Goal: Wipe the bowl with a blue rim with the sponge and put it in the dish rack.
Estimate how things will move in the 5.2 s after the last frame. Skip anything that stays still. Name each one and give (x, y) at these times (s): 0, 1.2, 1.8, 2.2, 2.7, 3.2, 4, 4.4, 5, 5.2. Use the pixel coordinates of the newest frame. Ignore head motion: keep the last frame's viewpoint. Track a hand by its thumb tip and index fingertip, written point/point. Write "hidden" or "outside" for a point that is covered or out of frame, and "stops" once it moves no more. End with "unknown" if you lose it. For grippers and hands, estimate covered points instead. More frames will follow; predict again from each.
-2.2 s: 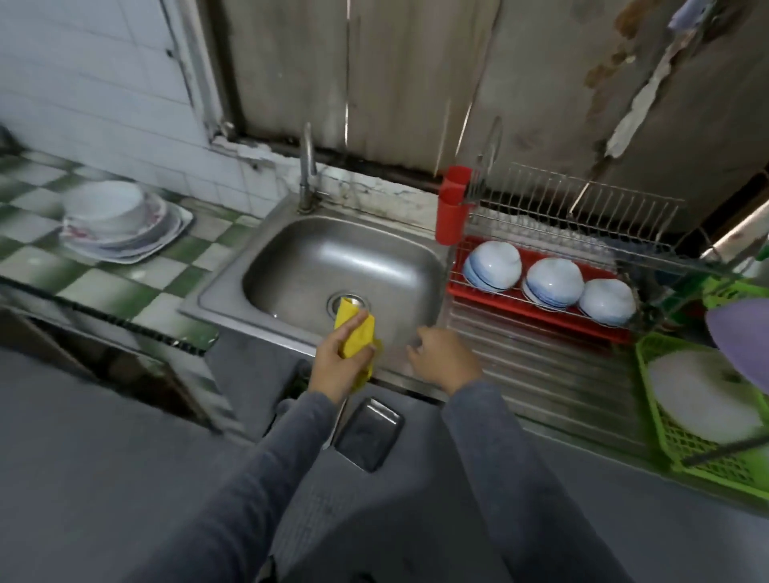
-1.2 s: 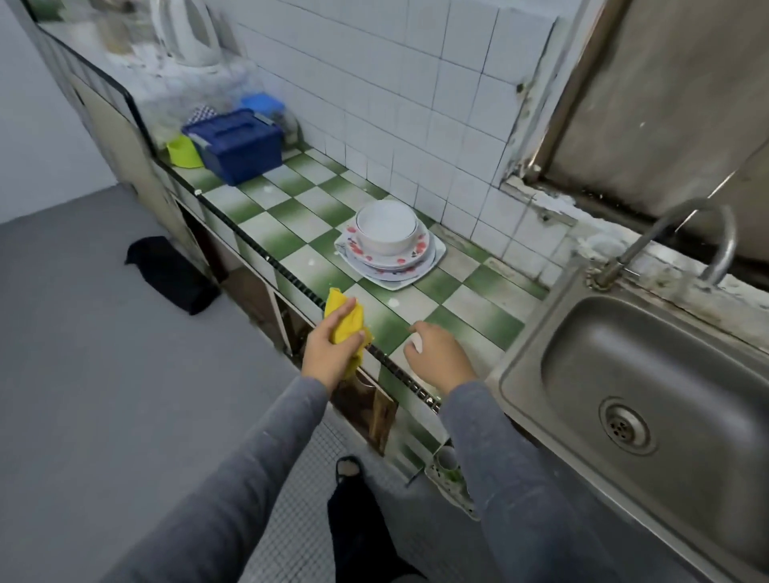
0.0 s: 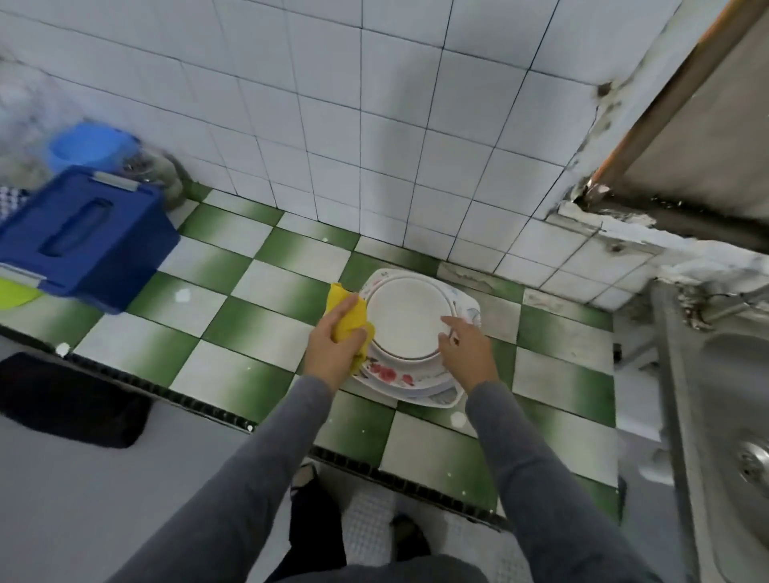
yellow sponge: (350, 322) (344, 302) (341, 300) (338, 298) (340, 297) (338, 295) (337, 291) (337, 290) (416, 270) (419, 272)
white bowl with blue rim: (407, 316) (411, 320) (404, 316) (402, 316) (401, 316) (401, 316) (421, 296) (419, 295) (379, 286) (384, 284)
left hand: (364, 329)/(357, 293) (356, 305)/(352, 273) (352, 303)/(348, 271) (349, 300)/(344, 269) (352, 300)/(347, 269) (351, 298)/(345, 266) (350, 292)/(344, 258) (353, 290)/(341, 256) (418, 294)/(409, 242) (412, 301)/(403, 254)
right hand: (441, 335)/(440, 320) (452, 327)/(442, 304) (440, 316)/(441, 295) (416, 314)/(427, 292) (408, 322)/(418, 290) (413, 313)/(412, 291) (418, 308)/(409, 281) (437, 288)/(434, 261) (441, 274)/(424, 257) (447, 274)/(431, 256)

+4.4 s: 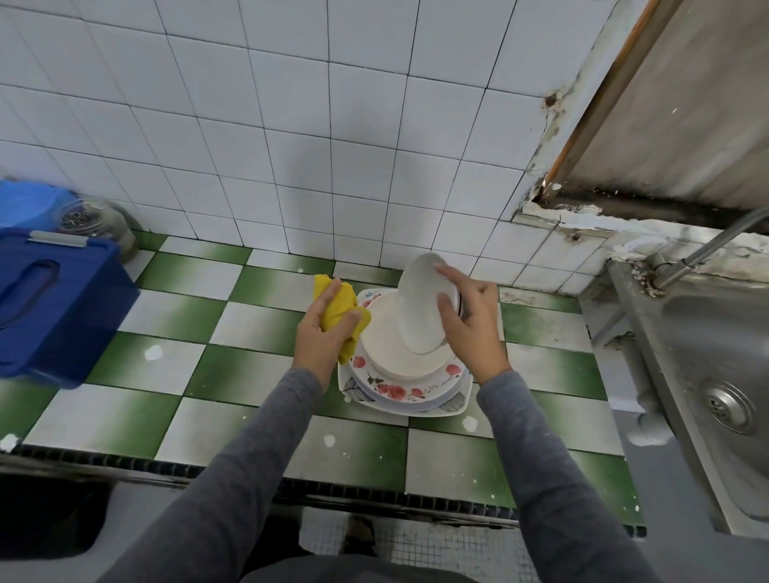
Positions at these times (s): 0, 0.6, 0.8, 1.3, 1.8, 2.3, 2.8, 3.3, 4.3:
yellow sponge: (341, 313) (417, 280) (422, 281) (420, 285) (423, 279) (427, 271) (429, 277) (405, 256) (425, 289)
white bowl with blue rim: (428, 303) (392, 299) (395, 296) (391, 292) (395, 285) (396, 289) (401, 282) (398, 286) (418, 271)
left hand: (358, 310)/(338, 279) (424, 303)/(405, 255) (420, 310)/(403, 266) (427, 303)/(434, 267) (427, 303)/(438, 274) (420, 300)/(417, 254) (435, 304)/(446, 277) (406, 271)/(385, 229) (425, 292)/(434, 268)
right hand: (442, 293)/(436, 268) (450, 277)/(428, 264) (456, 276)/(434, 262) (449, 267)/(431, 246) (457, 265)/(442, 242) (459, 266)/(444, 242) (465, 250)/(442, 231) (447, 256)/(426, 239) (462, 235)/(445, 215)

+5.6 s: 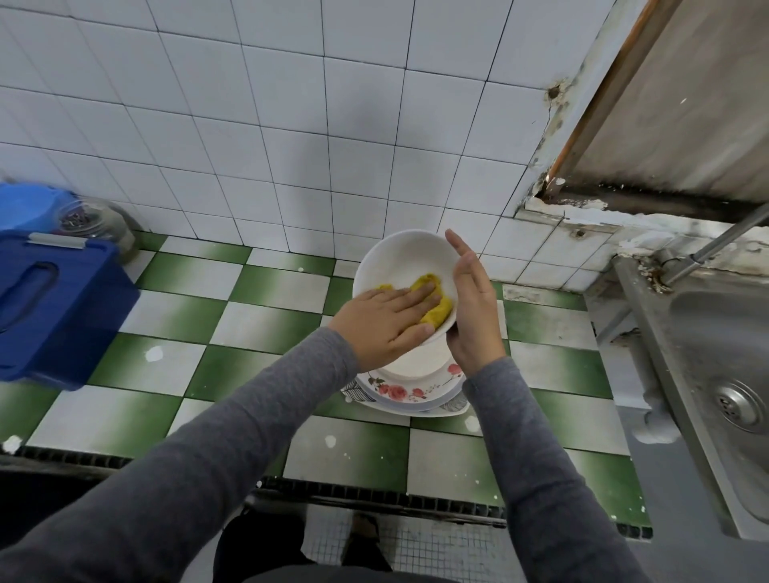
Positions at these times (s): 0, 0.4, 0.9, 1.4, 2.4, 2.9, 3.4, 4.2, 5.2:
yellow sponge: (427, 301) (428, 329) (373, 260) (278, 239) (307, 194) (313, 194) (284, 195) (314, 204) (273, 174)
white bowl with blue rim: (406, 286) (418, 293) (403, 297) (353, 275) (321, 247) (326, 242) (344, 239) (320, 252) (344, 215)
left hand: (429, 326)/(438, 291) (443, 337)/(467, 294) (404, 257)/(413, 231) (301, 230)/(299, 214) (320, 190)/(340, 169) (315, 183)/(331, 163) (265, 190)/(286, 167) (322, 223)/(341, 188) (253, 174)/(271, 142)
right hand: (464, 250)/(443, 235) (475, 251)/(450, 249) (444, 243)/(413, 268) (414, 266)/(406, 241) (363, 216)/(351, 176) (369, 211)/(351, 179) (396, 231)/(393, 205) (355, 215)/(347, 180) (389, 223)/(395, 199)

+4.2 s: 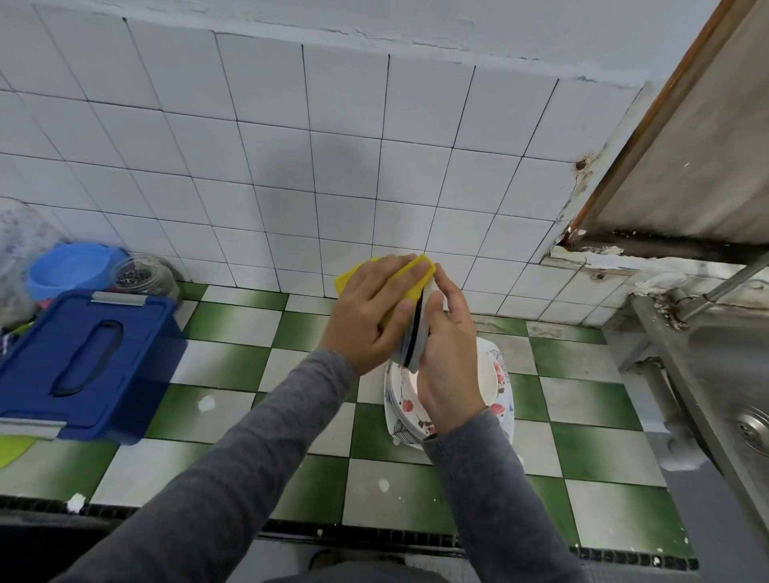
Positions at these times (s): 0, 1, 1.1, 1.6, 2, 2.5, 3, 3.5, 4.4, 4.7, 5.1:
yellow sponge: (396, 276) (363, 253) (372, 261) (409, 266) (376, 250) (379, 264) (373, 271) (389, 293) outside outside outside
white bowl with blue rim: (406, 320) (415, 282) (418, 279) (411, 302) (417, 290) (426, 293) (407, 305) (420, 330) outside outside outside
left hand: (406, 294)/(418, 262) (349, 256)/(358, 225) (361, 266)/(362, 231) (399, 262)/(414, 236) (361, 247)/(379, 226) (373, 252)/(379, 226) (372, 260)/(381, 236) (391, 279)/(407, 275) outside outside outside
right hand: (435, 286)/(432, 259) (459, 289)/(459, 266) (462, 288)/(462, 267) (447, 261)/(430, 242) (474, 260)/(457, 240) (486, 278)/(474, 258) (377, 344)/(451, 251) (394, 369)/(440, 299) outside outside outside

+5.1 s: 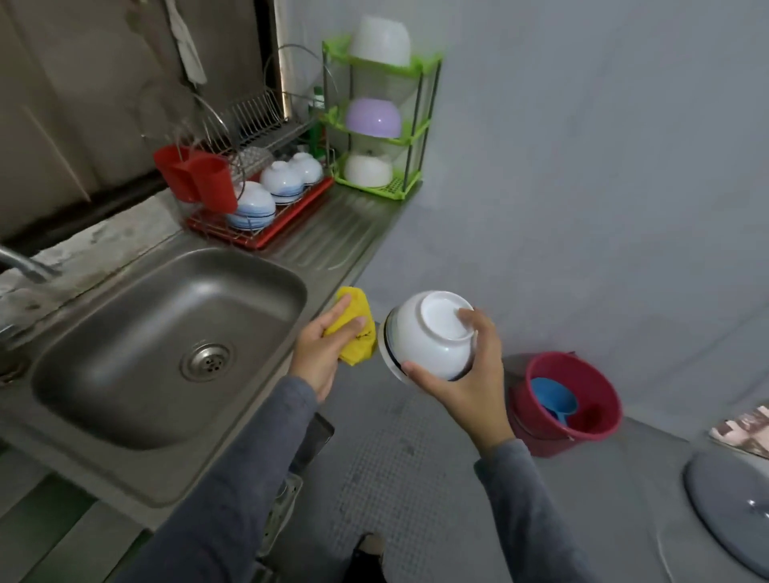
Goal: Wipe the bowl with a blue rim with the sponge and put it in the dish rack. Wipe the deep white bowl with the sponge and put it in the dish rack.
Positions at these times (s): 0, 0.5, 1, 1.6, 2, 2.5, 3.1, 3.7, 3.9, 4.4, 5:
yellow sponge: (352, 326) (361, 236) (354, 168) (340, 49) (341, 31) (344, 42) (340, 59) (337, 94) (338, 131) (333, 257) (239, 507)
white bowl with blue rim: (428, 338) (426, 229) (417, 149) (408, 2) (400, 7) (397, 15) (399, 19) (405, 28) (405, 28) (405, 28) hidden
left hand: (363, 321)/(349, 297) (373, 233)/(355, 218) (364, 168)/(344, 153) (351, 47)/(329, 29) (353, 31)/(334, 11) (355, 43)/(337, 23) (351, 60)/(333, 39) (348, 95)/(332, 72) (348, 130)/(329, 110) (344, 252)/(315, 243) (254, 481)/(195, 512)
right hand: (408, 365)/(454, 316) (414, 248)/(445, 216) (407, 172)/(426, 139) (393, 31)/outside (383, 15)/(413, 2) (376, 19)/(407, 16) (385, 28)/(411, 5) (367, 77)/(366, 63) (357, 131)/(353, 126) (345, 252)/(342, 253) (251, 441)/(239, 443)

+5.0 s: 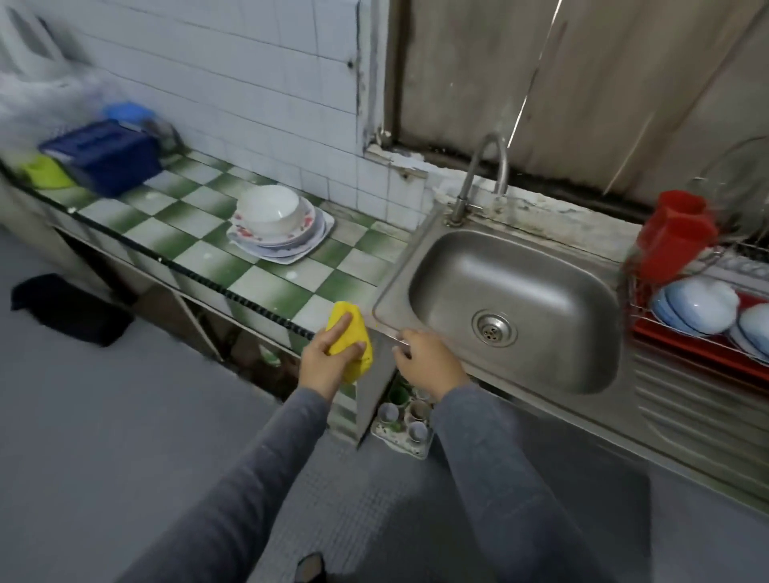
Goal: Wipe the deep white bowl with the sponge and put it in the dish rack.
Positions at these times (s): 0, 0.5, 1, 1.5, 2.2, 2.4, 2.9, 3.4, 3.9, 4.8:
yellow sponge: (350, 340) (229, 284) (214, 223) (220, 206) (223, 195) (225, 193) (230, 177) (229, 176) (231, 183) (228, 185)
deep plain white bowl: (269, 210) (269, 210) (269, 210) (269, 210) (282, 222) (281, 220) (281, 201) (275, 198) (280, 200) (297, 204)
left hand: (365, 346)/(350, 314) (243, 284)/(225, 256) (224, 220)/(212, 202) (227, 205)/(219, 190) (226, 194)/(229, 186) (230, 194)/(233, 184) (237, 174)/(239, 171) (233, 180)/(235, 169) stops
right hand: (397, 344)/(400, 341) (292, 283)/(297, 278) (274, 231)/(280, 226) (274, 210)/(284, 209) (277, 214)/(293, 206) (276, 213)/(293, 204) (276, 194)/(292, 180) (259, 187)/(273, 168) (269, 197)/(282, 172) (286, 202)/(290, 176)

